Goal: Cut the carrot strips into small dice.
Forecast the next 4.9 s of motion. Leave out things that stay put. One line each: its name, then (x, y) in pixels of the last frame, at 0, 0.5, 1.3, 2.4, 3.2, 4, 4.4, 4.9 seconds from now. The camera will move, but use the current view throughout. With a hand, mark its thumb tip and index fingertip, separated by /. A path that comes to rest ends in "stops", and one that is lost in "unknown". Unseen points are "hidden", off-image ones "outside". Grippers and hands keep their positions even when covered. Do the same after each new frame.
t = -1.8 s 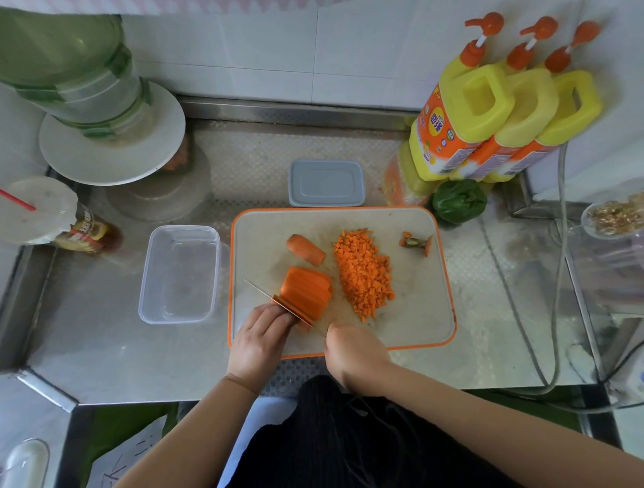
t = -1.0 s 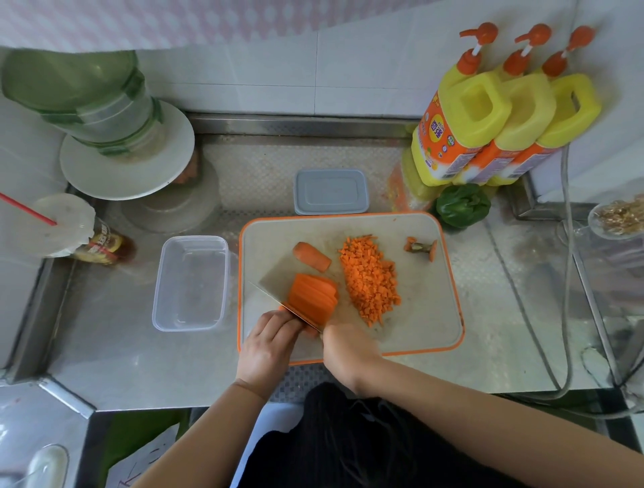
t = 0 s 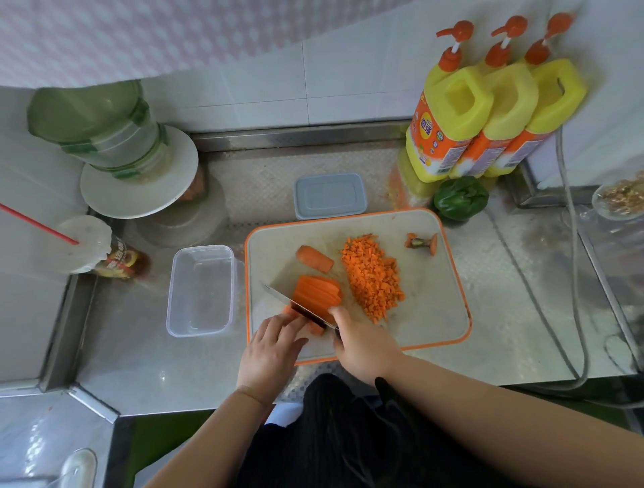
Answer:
left hand: (302, 339)/(301, 318) (306, 338)/(302, 318) (307, 318)/(308, 312) (304, 321)/(305, 318) stops
right hand: (333, 331)/(327, 305) (337, 326)/(344, 323) (339, 329)/(351, 339) (334, 333)/(348, 345) (336, 345)/(342, 349) (335, 337)/(336, 340) stops

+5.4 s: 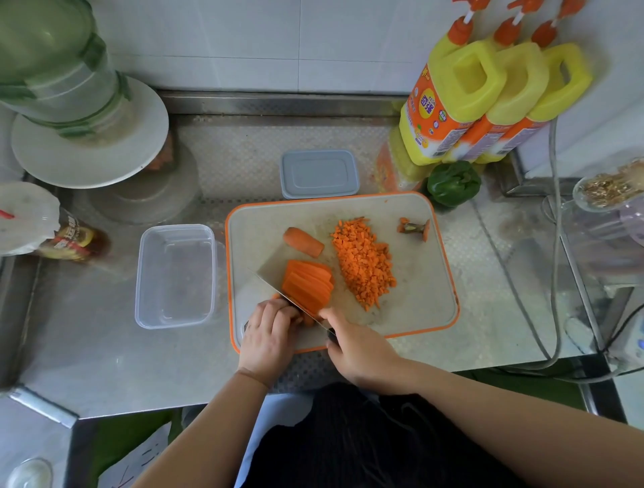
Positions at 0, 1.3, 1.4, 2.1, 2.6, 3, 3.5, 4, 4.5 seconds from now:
steel cleaver: (292, 287) (285, 298) (285, 297) (281, 295) (278, 294) (280, 296) (294, 287) (309, 289) (324, 258)
left hand: (293, 312)/(293, 308) (294, 316)/(291, 311) (294, 316)/(292, 311) (291, 314)/(290, 312) (288, 313)/(290, 310) (291, 317)/(291, 310) (293, 317)/(292, 309) (296, 316)/(298, 307) (321, 325)/(285, 292)
right hand: (325, 335)/(316, 308) (324, 326)/(339, 338) (324, 325)/(340, 338) (320, 319)/(334, 331) (317, 327)/(326, 329) (320, 329)/(316, 311) (325, 321)/(338, 327) (337, 315)/(360, 327) (347, 299)/(356, 312)

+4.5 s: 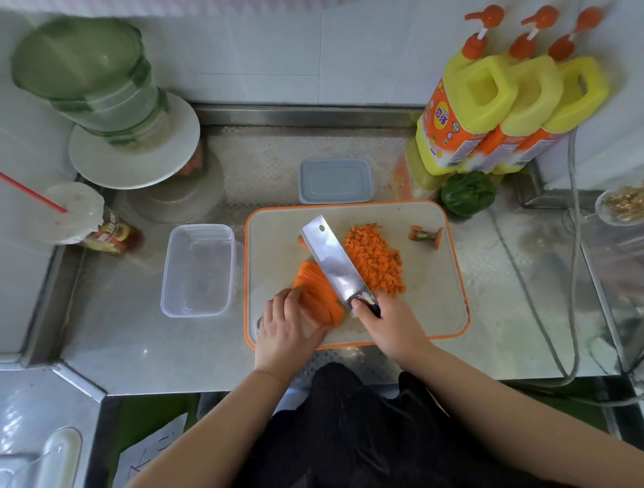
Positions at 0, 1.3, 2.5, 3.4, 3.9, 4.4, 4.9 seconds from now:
steel cleaver: (334, 260) (359, 247) (365, 259) (324, 285) (332, 272) (331, 282) (332, 284)
thick carrot piece: (300, 314) (280, 244) stops
stack of carrot slices: (316, 283) (316, 283) (316, 283) (326, 274) (330, 256) (327, 264) (327, 264)
bunch of carrot strips: hidden (323, 303) (325, 308) (299, 298) (311, 302) (301, 301) (305, 306)
left hand: (329, 324)/(297, 291) (324, 310)/(305, 273) (324, 321)/(324, 287) (294, 306)/(303, 282) (309, 307)/(319, 285) (305, 313)/(299, 279) (303, 317)/(304, 285)
right hand: (354, 300)/(362, 314) (372, 287)/(390, 303) (379, 298)/(398, 313) (359, 308)/(380, 318) (362, 290)/(380, 301) (359, 306)/(377, 319) (359, 308)/(377, 321)

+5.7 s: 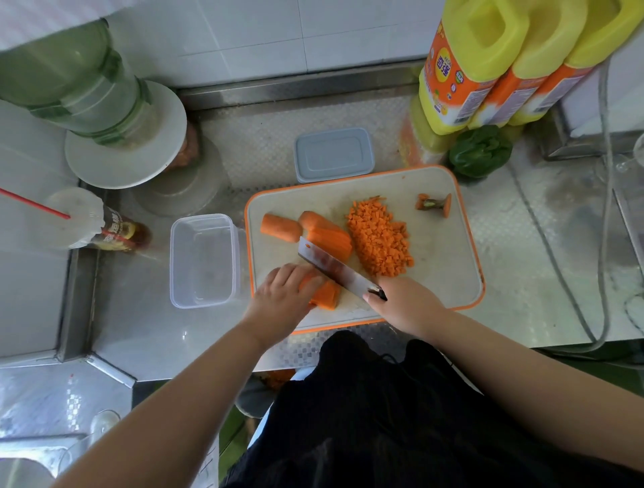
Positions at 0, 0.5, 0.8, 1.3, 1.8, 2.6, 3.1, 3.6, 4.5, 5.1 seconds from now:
steel cleaver: (335, 269) (328, 272) (319, 280) (319, 273) (314, 281) (315, 271) (313, 282) (307, 284) (311, 283) (308, 273)
left hand: (312, 302)/(316, 280) (320, 300)/(315, 294) (323, 296)/(317, 294) (322, 296)/(316, 293) (318, 294)/(315, 294) stops
right hand: (366, 290)/(386, 302) (361, 290)/(379, 299) (356, 291)/(373, 298) (384, 296)/(373, 302) (360, 295)/(365, 302) (350, 292)/(365, 296) (377, 304)/(367, 305) (374, 307)/(366, 315) (378, 306)/(368, 310) (342, 298)/(358, 304)

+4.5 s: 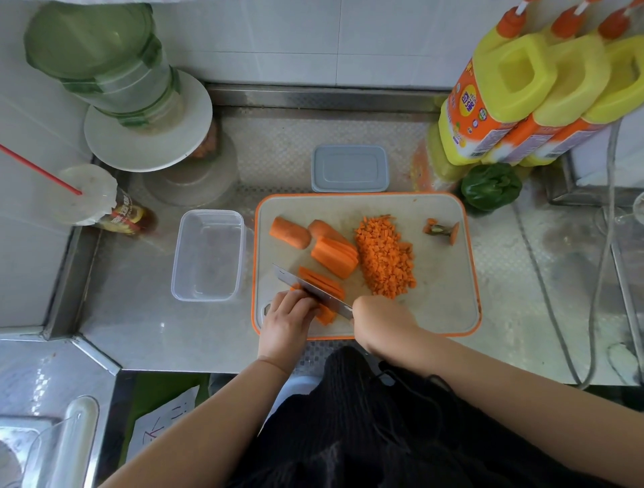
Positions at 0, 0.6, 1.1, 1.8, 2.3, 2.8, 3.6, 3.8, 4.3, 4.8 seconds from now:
steel cleaver: (315, 292) (312, 281) (309, 291) (309, 284) (306, 294) (306, 298) (310, 276) (317, 266) (322, 269) (330, 312)
left hand: (314, 305)/(314, 305) (314, 310)/(312, 304) (316, 310)/(315, 304) (310, 313)/(319, 307) (308, 313)/(313, 310) (307, 312)/(309, 308) (318, 314)/(318, 306) (314, 310)/(312, 296) (297, 301)/(305, 291) (326, 294)/(329, 297)
right hand: (379, 323)/(368, 326) (344, 310)/(358, 318) (362, 318)/(361, 320) (340, 311)/(356, 318) (352, 320)/(356, 324) (356, 323)/(357, 329) (340, 309)/(353, 318) (344, 300)/(360, 312) (358, 297)/(372, 306) (354, 322)/(356, 297)

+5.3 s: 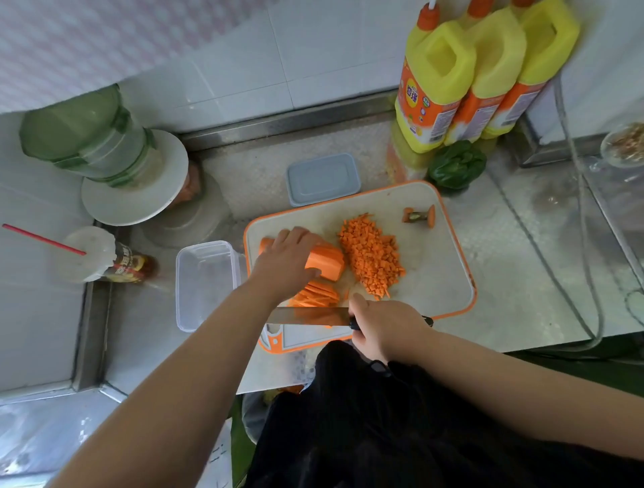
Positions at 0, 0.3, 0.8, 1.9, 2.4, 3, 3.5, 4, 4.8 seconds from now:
steel cleaver: (310, 316) (315, 308) (315, 305) (360, 266) (354, 256) (347, 268) (336, 276) (336, 273) (331, 281)
stack of carrot slices: (325, 262) (330, 262) (326, 245) (305, 237) stops
bunch of carrot strips: (315, 301) (315, 301) (315, 301) (315, 301) (322, 302) (327, 290) stops
left hand: (318, 270)/(320, 241) (324, 274)/(332, 231) (322, 255)/(314, 227) (285, 229)/(277, 218) (328, 318)/(324, 277) (346, 299)/(308, 270) (334, 293)/(325, 293) (331, 293)/(327, 288) (329, 290)/(323, 289)
right hand: (350, 320)/(352, 302) (356, 315)/(358, 296) (363, 315)/(364, 300) (381, 295)/(386, 288) (382, 290)/(390, 283) (376, 297)/(390, 304) (371, 303)/(382, 311) (368, 300)/(377, 310) (376, 312)/(374, 315)

